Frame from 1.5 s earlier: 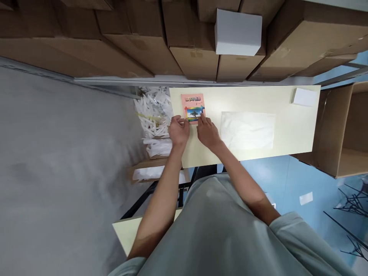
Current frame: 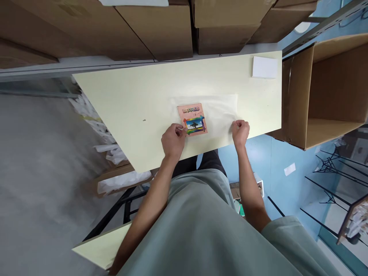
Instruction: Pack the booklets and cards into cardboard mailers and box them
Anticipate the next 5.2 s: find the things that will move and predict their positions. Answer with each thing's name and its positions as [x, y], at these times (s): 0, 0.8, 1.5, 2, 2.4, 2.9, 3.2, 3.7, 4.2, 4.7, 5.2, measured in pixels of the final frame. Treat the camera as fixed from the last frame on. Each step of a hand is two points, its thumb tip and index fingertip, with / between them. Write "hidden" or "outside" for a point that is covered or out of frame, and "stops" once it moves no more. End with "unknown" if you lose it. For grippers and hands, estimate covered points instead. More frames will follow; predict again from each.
pink booklet with tree picture: [193, 120] [189, 119] [192, 123] [190, 124] [191, 125] [186, 125] [182, 128] [161, 125] [67, 113] [125, 101] [127, 95]
translucent white wrapping sheet: [212, 117] [182, 118] [185, 123] [188, 122] [188, 123] [183, 124] [176, 127] [157, 124] [54, 110] [122, 99] [127, 94]
left hand: [185, 129]/[184, 129] [171, 124]/[172, 127] [167, 122]/[161, 117] [181, 123]/[182, 120] [178, 124]/[179, 123] [175, 130]/[173, 121] [159, 130]/[162, 119] [147, 133]/[148, 130] [52, 122]/[55, 112] [92, 111]/[94, 107] [99, 177]/[99, 165]
right hand: [237, 122]/[236, 123] [188, 130]/[187, 125] [196, 120]/[201, 122] [197, 123]/[201, 122] [189, 126]/[191, 122] [184, 125]/[187, 120] [180, 126]/[184, 121] [167, 126]/[171, 120] [89, 115]/[79, 106] [137, 98]/[136, 92] [90, 140]/[90, 120]

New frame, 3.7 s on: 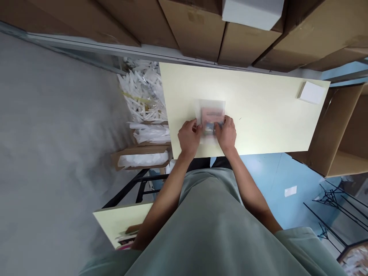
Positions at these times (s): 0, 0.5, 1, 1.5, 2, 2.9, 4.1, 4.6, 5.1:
pink booklet with tree picture: [212, 121] [150, 94] [192, 94] [196, 89] stops
translucent white wrapping sheet: [210, 120] [146, 90] [192, 92] [196, 89] stops
left hand: [200, 125]/[200, 122] [141, 99]/[142, 90] [166, 96]/[166, 93] [176, 154]/[177, 144] outside outside outside outside/[258, 266] [310, 179]/[320, 162]
right hand: [216, 123]/[220, 119] [165, 99]/[159, 90] [204, 94]/[203, 88] [196, 124]/[194, 108] outside/[161, 268] outside outside [314, 223]/[311, 201] [336, 166]/[322, 158]

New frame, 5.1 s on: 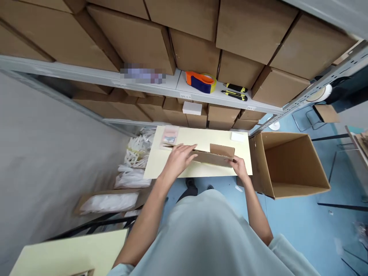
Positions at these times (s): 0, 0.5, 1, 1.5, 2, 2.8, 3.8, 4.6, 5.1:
small brown cardboard box: [204, 156] [200, 141] [209, 141] [213, 139] [213, 139] [211, 140] [212, 139] [212, 149] [207, 145]
left hand: [196, 156]/[198, 148] [185, 136]/[179, 127] [194, 150]/[186, 140] [192, 150]/[191, 142] [209, 157]/[206, 148] [200, 144]/[202, 143] [201, 140]/[201, 141] [201, 148]/[200, 148] [193, 143]/[193, 144]
right hand: [227, 160]/[224, 159] [227, 152]/[228, 154] [227, 148]/[227, 146] [229, 147]/[226, 143] [223, 144]/[221, 144] [226, 147]/[225, 142] [227, 140]/[225, 138] [226, 151]/[225, 150] [219, 149]/[222, 144]

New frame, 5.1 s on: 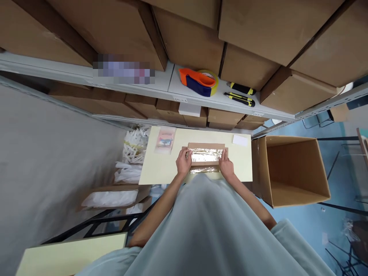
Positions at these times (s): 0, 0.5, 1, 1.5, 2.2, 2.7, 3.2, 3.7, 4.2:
small brown cardboard box: [206, 155] [199, 159] [199, 159] [199, 159] [199, 159] [199, 159] [199, 159] [199, 159] [198, 155]
orange and blue tape dispenser: [198, 81] [198, 81] [197, 79] [199, 127] [185, 151] [189, 163] [211, 169] [204, 153] [202, 153]
left hand: [191, 152]/[191, 152] [181, 108]/[187, 109] [184, 107]/[190, 104] [188, 148]/[189, 143] [141, 165]/[139, 142] [154, 174]/[167, 171] [164, 163]/[168, 161] [178, 152]/[177, 152] [186, 152]/[185, 150]
right hand: [219, 158]/[223, 151] [203, 105]/[205, 91] [199, 89]/[201, 80] [194, 145]/[195, 135] [175, 171]/[179, 157] [196, 175]/[195, 169] [211, 178]/[217, 175] [204, 158]/[213, 156] [202, 158]/[211, 156]

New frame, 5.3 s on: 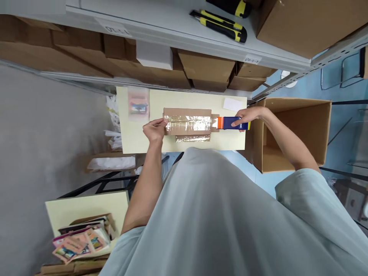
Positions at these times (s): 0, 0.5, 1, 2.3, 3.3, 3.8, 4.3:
small brown cardboard box: [187, 123] [194, 124] [192, 125] [158, 128] [174, 128] [181, 123] hidden
orange and blue tape dispenser: [232, 123] [230, 123] [224, 124] outside stops
left hand: [166, 120]/[164, 120] [167, 120]/[165, 120] [170, 119]/[167, 124] [146, 108]/[142, 96] [154, 124]/[157, 121] [160, 134]/[163, 132] unknown
right hand: [231, 126]/[238, 126] [226, 130]/[232, 128] [219, 130]/[223, 129] [167, 50]/[169, 19] [197, 122]/[200, 118] [203, 135]/[206, 136] unknown

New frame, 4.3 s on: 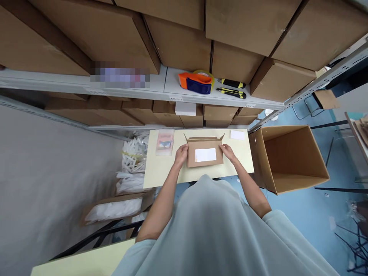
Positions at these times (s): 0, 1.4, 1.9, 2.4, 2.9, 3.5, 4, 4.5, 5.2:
pink booklet with tree picture: [165, 143] [165, 143] [165, 143] [165, 143] [166, 144] [166, 146] [186, 144] [211, 143] [204, 151]
translucent white wrapping sheet: [165, 143] [165, 143] [165, 143] [165, 143] [166, 144] [166, 146] [184, 143] [211, 143] [204, 151]

